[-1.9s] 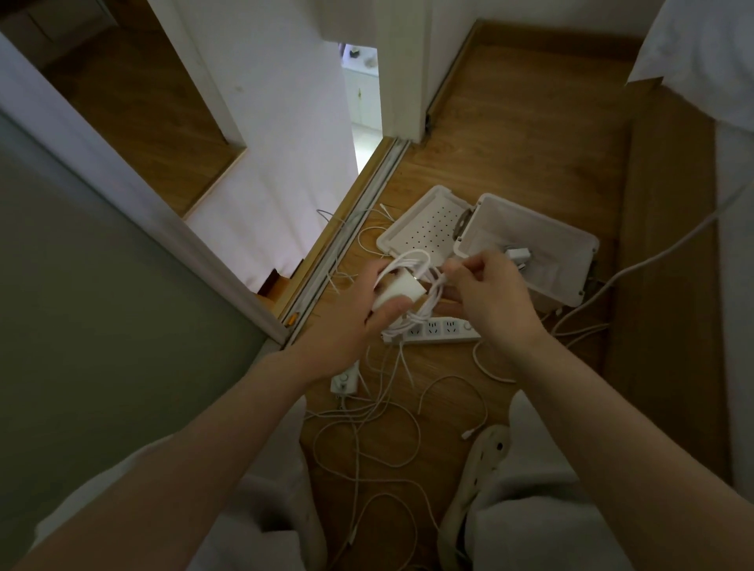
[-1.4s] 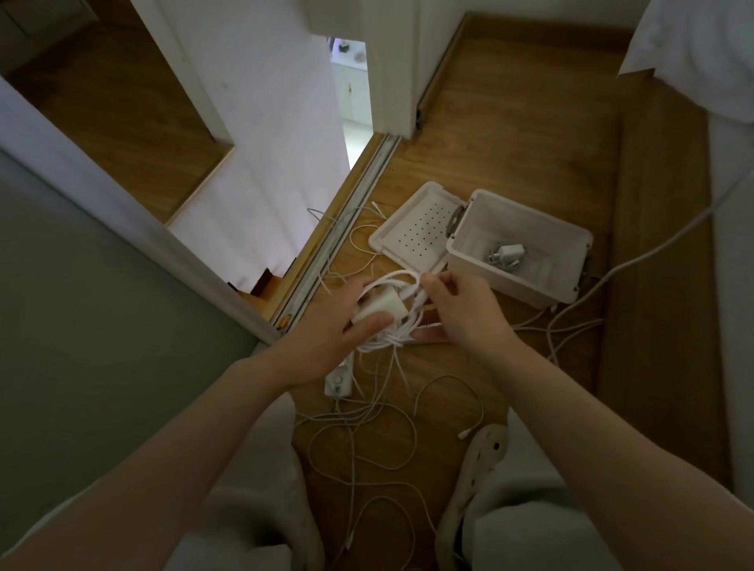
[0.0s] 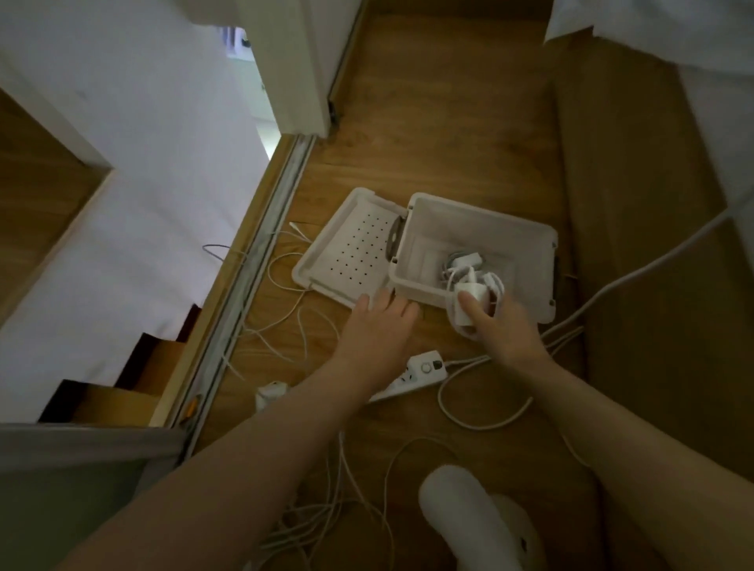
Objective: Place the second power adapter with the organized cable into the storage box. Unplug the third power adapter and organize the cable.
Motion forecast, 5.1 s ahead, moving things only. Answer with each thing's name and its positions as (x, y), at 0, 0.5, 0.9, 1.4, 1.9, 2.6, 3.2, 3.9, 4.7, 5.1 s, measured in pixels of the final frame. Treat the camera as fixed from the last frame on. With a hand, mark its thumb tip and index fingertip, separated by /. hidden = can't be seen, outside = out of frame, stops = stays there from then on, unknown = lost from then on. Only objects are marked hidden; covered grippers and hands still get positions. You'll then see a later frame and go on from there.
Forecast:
white power adapter with white cable: (474, 299) (486, 286) (462, 302) (401, 328) (409, 334) stops
white power adapter with small grey cable coil: (464, 265) (464, 265) (464, 265) (464, 265) (438, 303) (443, 319) stops
white plastic storage box: (475, 257) (473, 264) (456, 291) stops
white power adapter with long grey cable: hidden hidden hidden (363, 379) (363, 379) (363, 379) (358, 380) (357, 381) (370, 373) (364, 346)
left hand: (415, 331)/(417, 301) (402, 312)/(412, 296) (417, 360)/(416, 356) (389, 324)/(382, 294) (388, 326)/(380, 295) (375, 327)/(378, 300) (342, 391)/(340, 367) (341, 399)/(342, 366) (342, 400)/(339, 366) (314, 345)/(326, 345)
right hand: (458, 290)/(473, 294) (481, 280)/(496, 285) (452, 295)/(464, 285) (395, 323)/(414, 325) (431, 304)/(448, 284) (424, 309)/(417, 288) (347, 394)/(341, 378) (350, 396)/(343, 384) (368, 386)/(350, 374) (373, 352)/(341, 338)

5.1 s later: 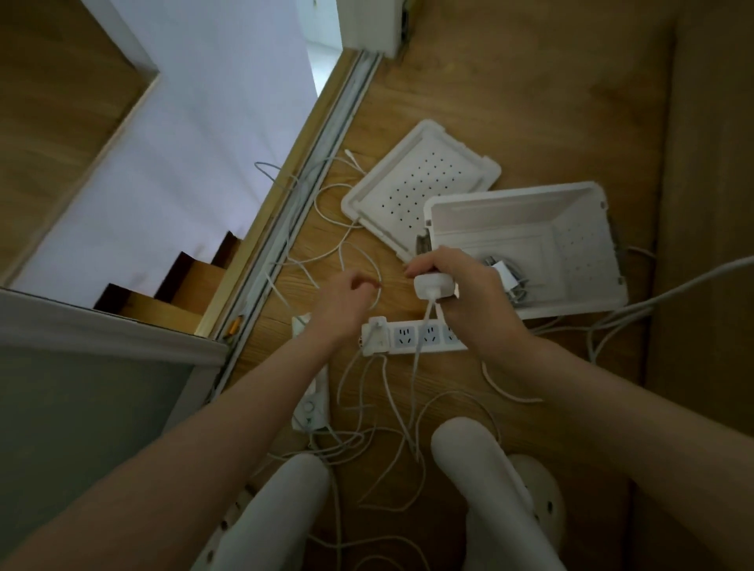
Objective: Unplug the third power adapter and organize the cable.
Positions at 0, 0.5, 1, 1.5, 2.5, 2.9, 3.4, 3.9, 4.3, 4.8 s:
white power adapter with long grey cable: (432, 286) (403, 256) hidden outside (103, 429) outside outside (89, 459) (103, 375) (167, 536)
left hand: (369, 278)/(381, 281) (401, 205)/(450, 236) unknown
right hand: (439, 295)/(407, 274) (403, 265)/(364, 166) (204, 555)/outside (385, 540)/(447, 535) outside/(212, 563) outside (361, 485)/(424, 494) outside outside/(203, 537) (358, 462)/(412, 460)

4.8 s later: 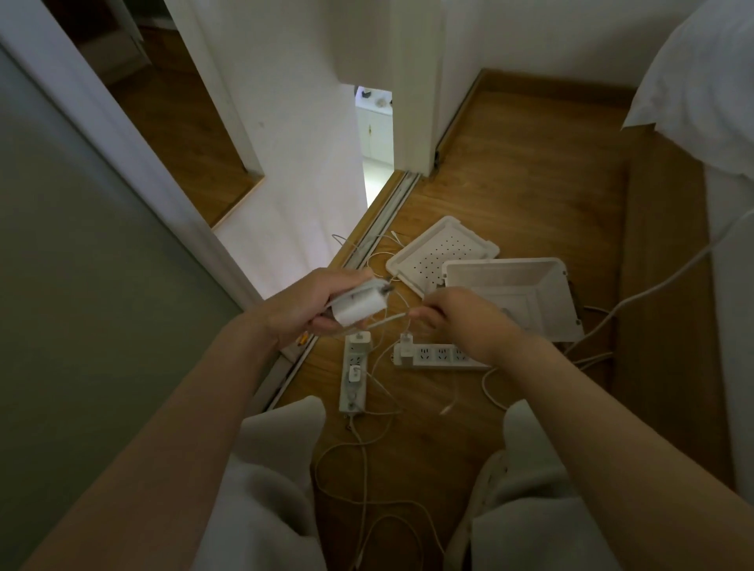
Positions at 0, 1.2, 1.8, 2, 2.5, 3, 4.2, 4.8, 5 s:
white power adapter with long grey cable: (359, 304) (356, 261) (343, 258) (347, 262) (367, 292) (377, 274) (347, 280) (386, 274) (389, 278)
left hand: (371, 269)/(384, 305) (340, 242)/(371, 252) (329, 236)/(357, 247) (340, 238)/(366, 253) (365, 261)/(388, 288) (368, 240)/(396, 262) (347, 266)/(335, 271) (380, 243)/(404, 257) (389, 246)/(413, 269)
right hand: (406, 309)/(423, 327) (361, 323)/(357, 343) (373, 318)/(375, 327) (402, 319)/(385, 318) (404, 351)/(401, 328) (345, 349)/(351, 372) (377, 339)/(375, 347) (403, 340)/(399, 350) (413, 323)/(410, 321)

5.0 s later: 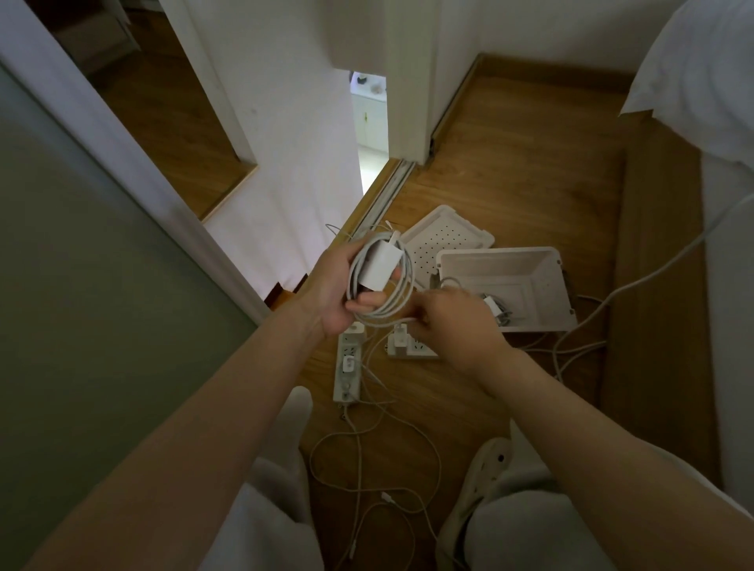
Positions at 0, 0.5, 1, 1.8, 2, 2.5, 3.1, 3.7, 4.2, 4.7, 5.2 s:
white power adapter with long grey cable: (379, 268) (346, 283) (340, 288) (331, 289) (338, 325) (361, 331) (371, 313) (376, 296) (379, 321) (382, 306) (361, 267)
left hand: (379, 235)/(403, 259) (353, 247)/(370, 279) (353, 255)/(368, 288) (344, 253)/(357, 292) (366, 290)/(358, 335) (364, 356)/(370, 323) (378, 333)/(381, 296) (397, 321)/(396, 285) (396, 310)/(395, 316) (400, 296)/(398, 293) (352, 249)/(362, 248)
right hand: (404, 313)/(402, 311) (416, 317)/(395, 321) (401, 318)/(410, 345) (423, 300)/(411, 301) (422, 327)/(421, 335) (427, 328)/(415, 345) (445, 302)/(446, 288) (414, 297)/(419, 316) (422, 291)/(419, 314) (416, 278)/(411, 304) (371, 353)/(354, 345)

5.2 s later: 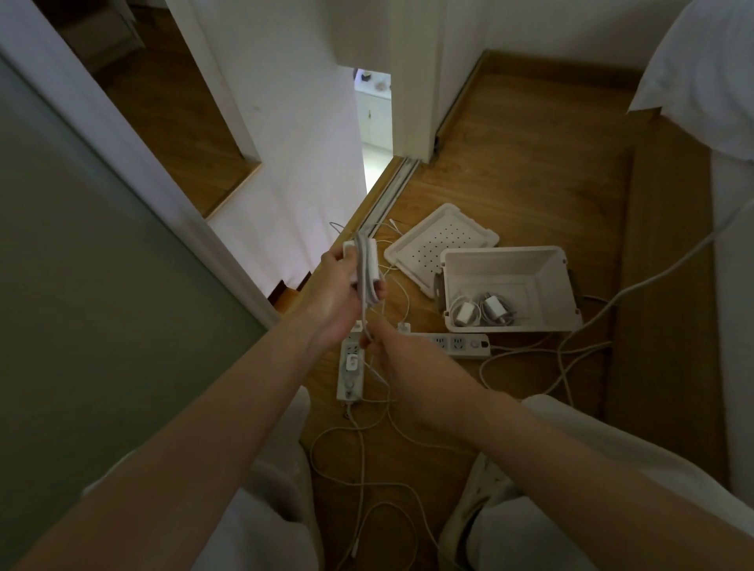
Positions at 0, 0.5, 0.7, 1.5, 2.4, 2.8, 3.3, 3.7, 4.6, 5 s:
white power adapter with long grey cable: (365, 266) (363, 260) (364, 305) (368, 264) (363, 305) (378, 305) (363, 277) (357, 261) (353, 301) (361, 353)
left hand: (357, 248)/(367, 247) (355, 235)/(386, 245) (371, 268)/(385, 290) (356, 240)/(358, 241) (375, 265)/(377, 286) (382, 278)/(378, 286) (344, 249)/(350, 264) (344, 220)/(376, 246) (367, 256)/(378, 302) (396, 322)/(379, 341)
right hand: (375, 352)/(358, 344) (404, 317)/(415, 337) (426, 299)/(440, 323) (375, 323)/(355, 296) (411, 300)/(419, 322) (412, 287)/(415, 306) (376, 354)/(348, 312) (393, 342)/(374, 333) (442, 291)/(438, 285) (431, 278)/(426, 268)

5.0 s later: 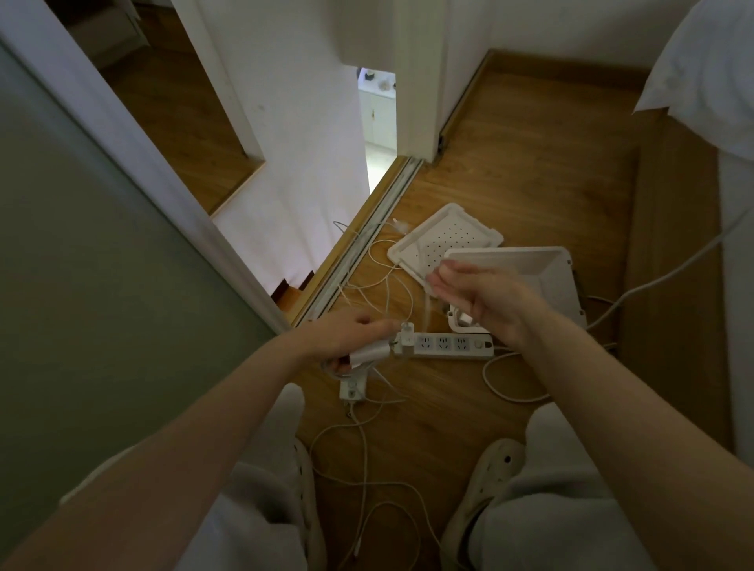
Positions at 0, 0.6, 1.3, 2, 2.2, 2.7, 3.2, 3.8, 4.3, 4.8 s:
white power adapter with long grey cable: (366, 353) (391, 295) (379, 321) (365, 276) (362, 264) (368, 262) (394, 277) (378, 289) (390, 299) (372, 289)
left hand: (402, 322)/(385, 340) (385, 247)/(399, 276) (413, 308)/(390, 316) (371, 246)/(357, 258) (360, 236)/(374, 253) (362, 226)/(385, 246) (388, 235)/(412, 274) (380, 248)/(407, 282) (396, 266)/(409, 289) (369, 252)/(395, 273)
right hand: (437, 278)/(433, 268) (355, 341)/(345, 330) (422, 302)/(429, 318) (382, 338)/(361, 305) (382, 342)/(365, 332) (408, 312)/(402, 301) (401, 309)/(393, 297) (402, 316)/(387, 309) (404, 316)/(410, 270) (397, 321)/(392, 308)

